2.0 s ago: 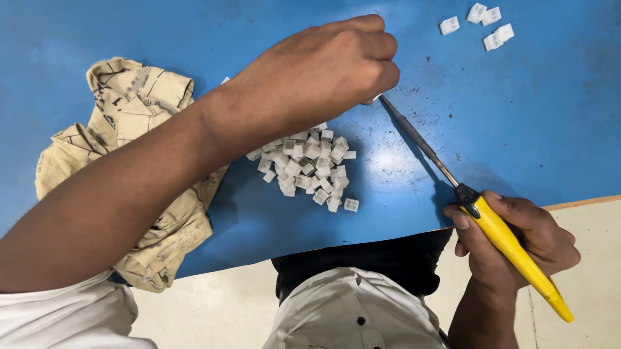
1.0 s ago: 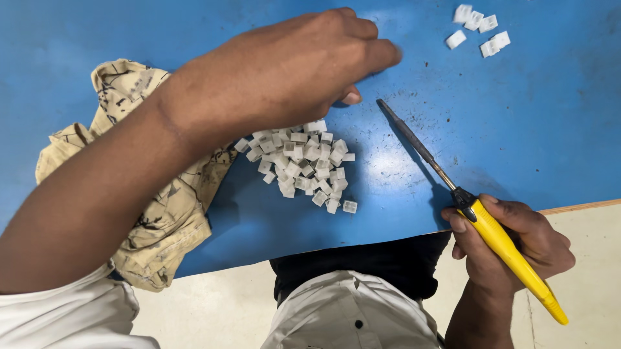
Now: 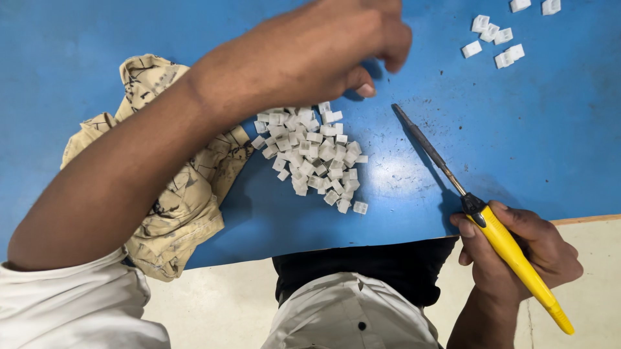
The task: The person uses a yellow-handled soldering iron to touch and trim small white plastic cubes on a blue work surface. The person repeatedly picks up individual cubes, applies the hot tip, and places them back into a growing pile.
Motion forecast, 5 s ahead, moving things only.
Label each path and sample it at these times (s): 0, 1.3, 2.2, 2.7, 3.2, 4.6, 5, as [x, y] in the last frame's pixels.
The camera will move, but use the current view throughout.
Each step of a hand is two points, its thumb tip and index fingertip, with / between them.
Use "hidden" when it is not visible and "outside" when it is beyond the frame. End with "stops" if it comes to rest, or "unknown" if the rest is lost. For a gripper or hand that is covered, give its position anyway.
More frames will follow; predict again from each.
yellow-handled soldering iron: [478, 211] [480, 215] [478, 217] [478, 216] [479, 216] [430, 224] [441, 217]
left hand: [379, 84]/[392, 62] [380, 95]/[381, 91] [361, 85]/[389, 94] [373, 95]/[373, 91] [376, 89]/[379, 87] unknown
right hand: [467, 212]/[495, 209] [466, 214]/[499, 211] [464, 215]/[497, 212] [465, 215]/[498, 212] [467, 213]/[500, 212] [422, 228]/[441, 218] [434, 221]/[452, 211]

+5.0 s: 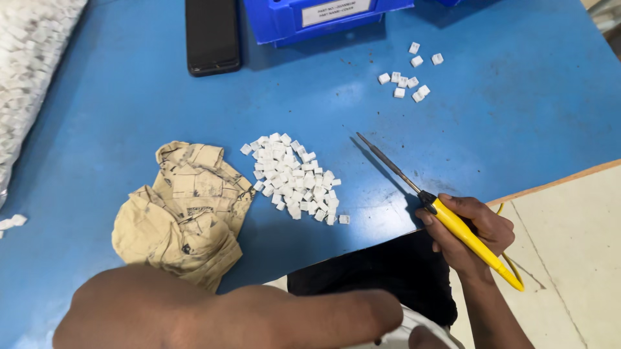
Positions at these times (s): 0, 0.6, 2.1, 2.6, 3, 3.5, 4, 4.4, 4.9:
yellow-handled soldering iron: [434, 205] [467, 186] [495, 199] [487, 203] [467, 210] [465, 208] [473, 208] stops
small white plastic cube: hidden hidden hidden hidden [354, 92] [353, 87] [368, 84] [369, 81] [370, 77]
right hand: [426, 209]/[444, 198] [457, 189]/[473, 186] [491, 203]/[522, 206] [480, 206]/[514, 208] [461, 210]/[490, 204] [458, 206]/[485, 202] [463, 206]/[490, 205] stops

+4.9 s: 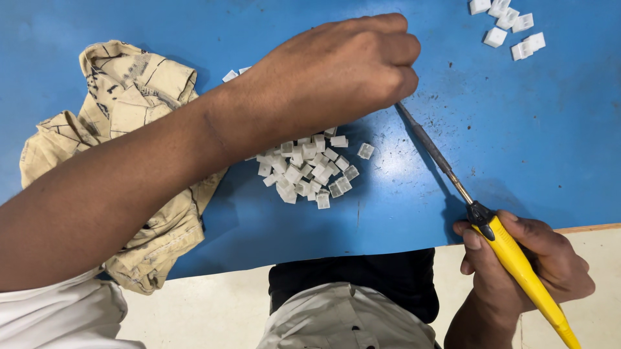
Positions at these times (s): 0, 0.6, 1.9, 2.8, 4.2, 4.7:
left hand: [379, 86]/[384, 87] [379, 64]/[379, 58] [377, 80]/[374, 79] [381, 69]/[385, 66] [373, 86]/[367, 76] [372, 82]/[378, 79]

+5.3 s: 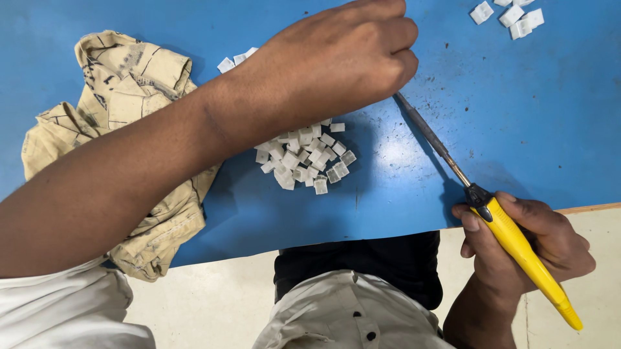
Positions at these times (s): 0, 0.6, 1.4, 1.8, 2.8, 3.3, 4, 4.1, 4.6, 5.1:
small white plastic cube: [355, 103] [355, 103] [355, 103] [355, 103] [355, 103] [355, 103] [368, 87] [370, 84] [380, 71] [382, 73]
left hand: [372, 66]/[380, 67] [377, 72]/[385, 62] [369, 75]/[371, 71] [372, 68]/[376, 62] [376, 67]/[381, 64] [377, 60]/[386, 53] [377, 119]/[372, 72] [366, 110]/[346, 85] [376, 76]/[385, 55] [369, 66]/[364, 58]

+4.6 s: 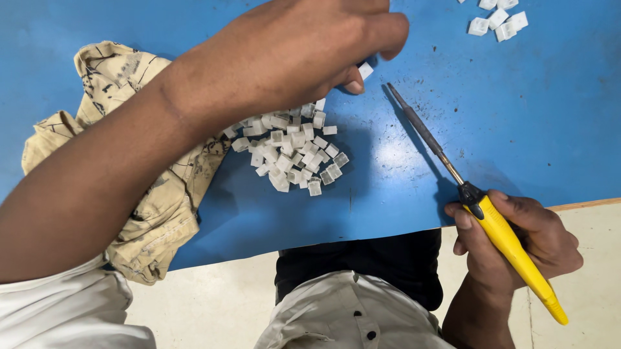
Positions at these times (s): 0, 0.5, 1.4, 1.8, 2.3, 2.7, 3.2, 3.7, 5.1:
small white plastic cube: [365, 71] [367, 73] [385, 80] hidden hidden hidden hidden hidden hidden
left hand: [362, 76]/[369, 55] [356, 67]/[349, 59] [367, 63]/[365, 58] [360, 62]/[363, 50] [373, 72]/[375, 54] [356, 67]/[352, 63] [365, 59]/[363, 60] [362, 50]/[367, 43] [372, 84]/[364, 69]

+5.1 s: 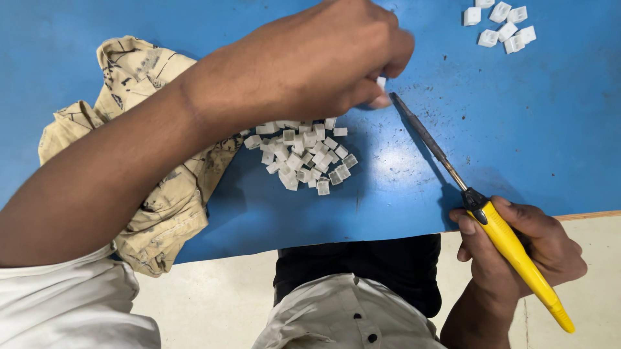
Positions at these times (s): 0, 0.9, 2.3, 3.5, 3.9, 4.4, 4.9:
small white plastic cube: hidden [351, 94] [384, 82] hidden hidden hidden hidden
left hand: [381, 91]/[375, 76] [333, 81]/[323, 87] [373, 72]/[364, 64] [371, 63]/[380, 52] [381, 71]/[384, 67] [368, 76]/[364, 70] [365, 71]/[363, 70]

